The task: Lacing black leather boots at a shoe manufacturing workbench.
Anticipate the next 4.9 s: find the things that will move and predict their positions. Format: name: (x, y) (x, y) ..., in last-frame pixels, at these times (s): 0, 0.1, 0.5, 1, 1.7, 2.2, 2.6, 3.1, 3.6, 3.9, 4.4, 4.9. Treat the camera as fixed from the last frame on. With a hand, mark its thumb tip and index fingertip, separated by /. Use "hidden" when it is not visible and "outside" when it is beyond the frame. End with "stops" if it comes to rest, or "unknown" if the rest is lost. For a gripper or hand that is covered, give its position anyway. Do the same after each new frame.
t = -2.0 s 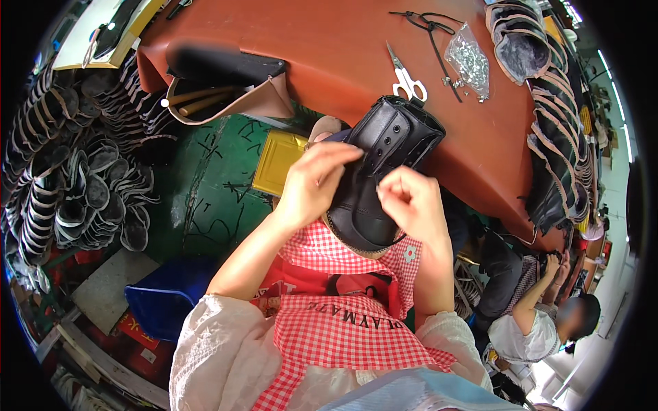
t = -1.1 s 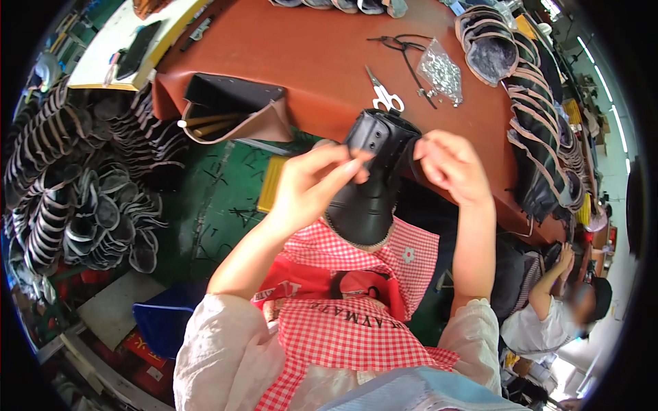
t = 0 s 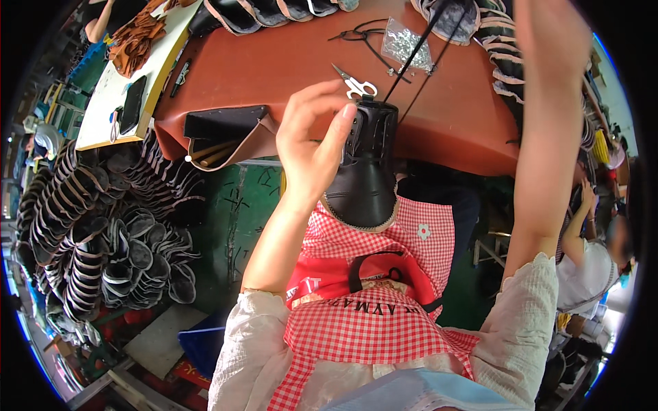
black shoelace: (400, 75) (405, 66) (391, 136) (379, 153) (384, 158) (388, 171) (386, 172) (354, 149) (291, 155) (326, 152) (334, 171) (336, 175)
left hand: (351, 114)/(344, 97) (370, 131)/(362, 117) (296, 109)/(300, 100) (261, 139)/(269, 136) (324, 151)/(322, 144) (363, 156)/(364, 150) (364, 157)/(367, 152) (281, 151)/(282, 142) (254, 163)/(250, 151) (313, 181)/(323, 156) (335, 145)/(334, 136) (345, 150)/(338, 139)

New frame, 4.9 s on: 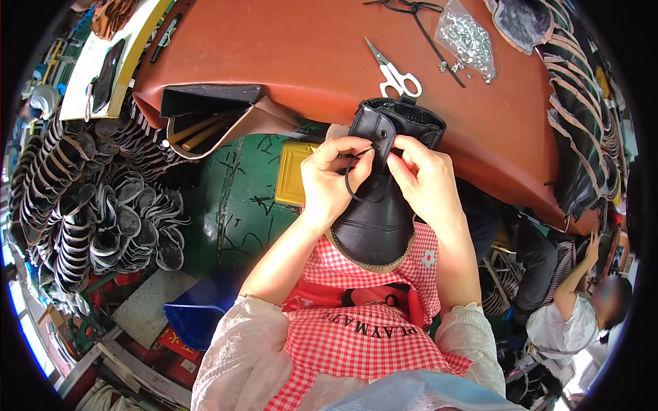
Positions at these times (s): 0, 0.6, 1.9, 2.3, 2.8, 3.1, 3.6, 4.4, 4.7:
black shoelace: (352, 189) (355, 184) (351, 172) (438, 154) (441, 169) (395, 166) (371, 158) (407, 156) (434, 162)
left hand: (370, 157)/(363, 141) (368, 153)/(378, 128) (359, 147)/(359, 139) (340, 136)/(338, 115) (386, 166)/(388, 150) (385, 162)/(388, 152) (358, 149)/(362, 143) (363, 146)/(369, 131) (403, 148)/(407, 139)
right hand: (390, 159)/(397, 151) (388, 153)/(396, 150) (383, 153)/(388, 152) (549, 196)/(549, 194) (474, 178)/(475, 176) (411, 159)/(417, 150) (389, 146)/(396, 141) (459, 184)/(458, 167) (462, 159)/(465, 149)

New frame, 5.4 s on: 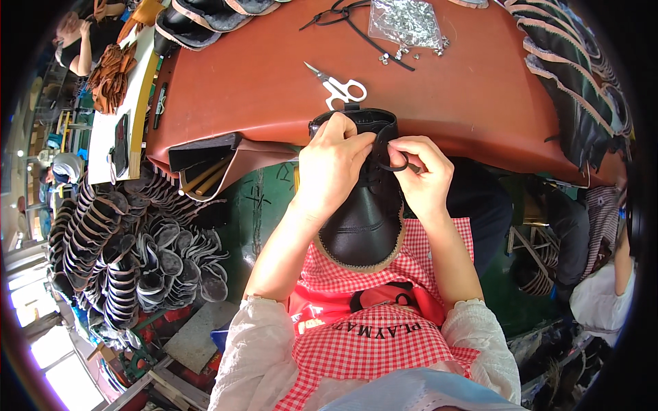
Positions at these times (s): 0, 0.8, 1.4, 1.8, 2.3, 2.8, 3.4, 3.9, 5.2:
black leather boot upper: (362, 190) (361, 190) (355, 189) (344, 193) (339, 195) (352, 189) (351, 189) (348, 194) (361, 187)
black shoelace: (391, 167) (390, 168) (349, 169) (325, 178) (287, 183) (324, 212) (331, 208) (326, 207) (414, 161)
left hand: (366, 149)/(370, 138) (368, 146)/(369, 138) (312, 166)/(304, 145) (314, 179)/(319, 163) (252, 157)/(254, 143) (324, 173)/(320, 166) (333, 174)/(330, 161) (336, 177)/(332, 167) (330, 164)/(325, 146)
right hand: (391, 152)/(395, 142) (391, 156)/(391, 143) (411, 163)/(413, 144) (335, 185)/(337, 168) (320, 213)/(323, 203) (366, 172)/(368, 172) (360, 169)/(359, 162) (352, 176)/(351, 172) (570, 179)/(574, 182)

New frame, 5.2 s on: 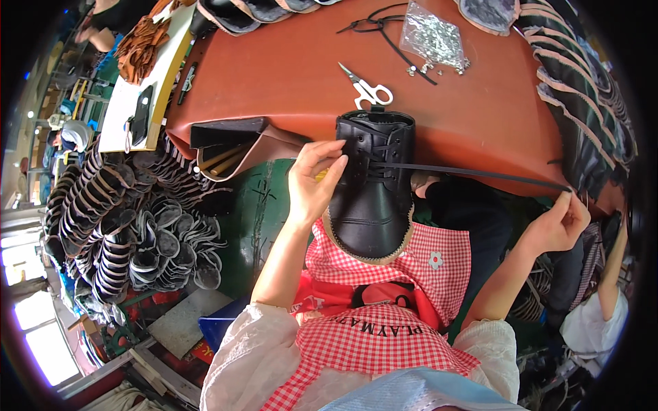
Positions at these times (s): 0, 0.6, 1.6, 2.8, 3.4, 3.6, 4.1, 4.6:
black leather boot upper: (372, 185) (369, 180) (372, 187) (358, 189) (353, 187) (357, 185) (356, 188) (361, 183)
black shoelace: (422, 167) (370, 165) (392, 174) (296, 165) (353, 174) (357, 174) (356, 168) (366, 158)
left hand: (344, 161)/(342, 144) (455, 196)/(454, 190) (376, 164)/(378, 156) (270, 176)/(266, 167) (342, 148)/(341, 140) (350, 150)/(347, 137) stops
right hand: (564, 192)/(568, 196) (486, 201)/(497, 193) (401, 168)/(403, 158) (320, 169)/(323, 161) (380, 146)/(378, 140) (377, 141)/(378, 135) (372, 143)/(368, 137) (396, 135)/(398, 133)

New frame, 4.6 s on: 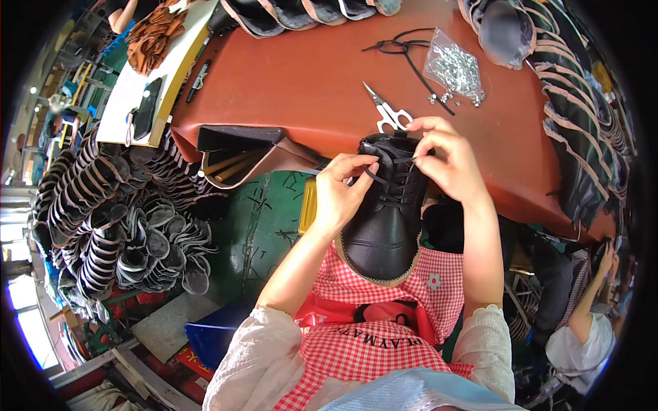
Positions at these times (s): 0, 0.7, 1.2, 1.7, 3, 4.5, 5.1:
black leather boot upper: (387, 206) (385, 210) (374, 210) (370, 210) (371, 211) (381, 202) (383, 204)
black shoelace: (389, 180) (395, 196) (389, 198) (366, 206) (384, 188) (390, 196) (399, 195)
left hand: (374, 168)/(373, 157) (384, 204)/(395, 191) (377, 210)/(386, 200) (353, 225)/(361, 215) (367, 174)/(364, 172) (405, 161)/(409, 157) (404, 181)/(402, 179)
right hand: (421, 162)/(423, 160) (381, 146)/(383, 138) (406, 167)/(405, 156) (394, 168)/(392, 162) (393, 165)/(390, 160) (411, 189)/(416, 186) (414, 195)/(416, 189)

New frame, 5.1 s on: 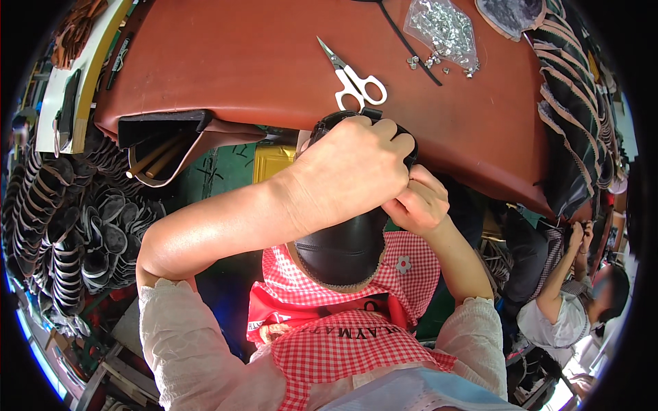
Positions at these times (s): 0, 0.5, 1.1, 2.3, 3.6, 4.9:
black leather boot upper: (345, 211) (344, 206) (351, 205) (329, 206) (378, 221) (401, 261)
black shoelace: (367, 189) (376, 186) (365, 187) (323, 185) (324, 199) (362, 251)
white-handled scissors: (352, 79) (352, 79) (352, 79) (352, 79) (511, 141) (498, 248)
left hand: (374, 171)/(371, 170) (373, 170)/(379, 161) (384, 159)/(388, 154) (343, 168)/(316, 150) (299, 171)/(303, 162) (344, 223)/(333, 195)
right hand: (385, 183)/(388, 179) (381, 180)/(386, 175) (403, 176)/(407, 171) (394, 96)/(397, 85) (487, 140)/(495, 104) (481, 239)/(491, 196)

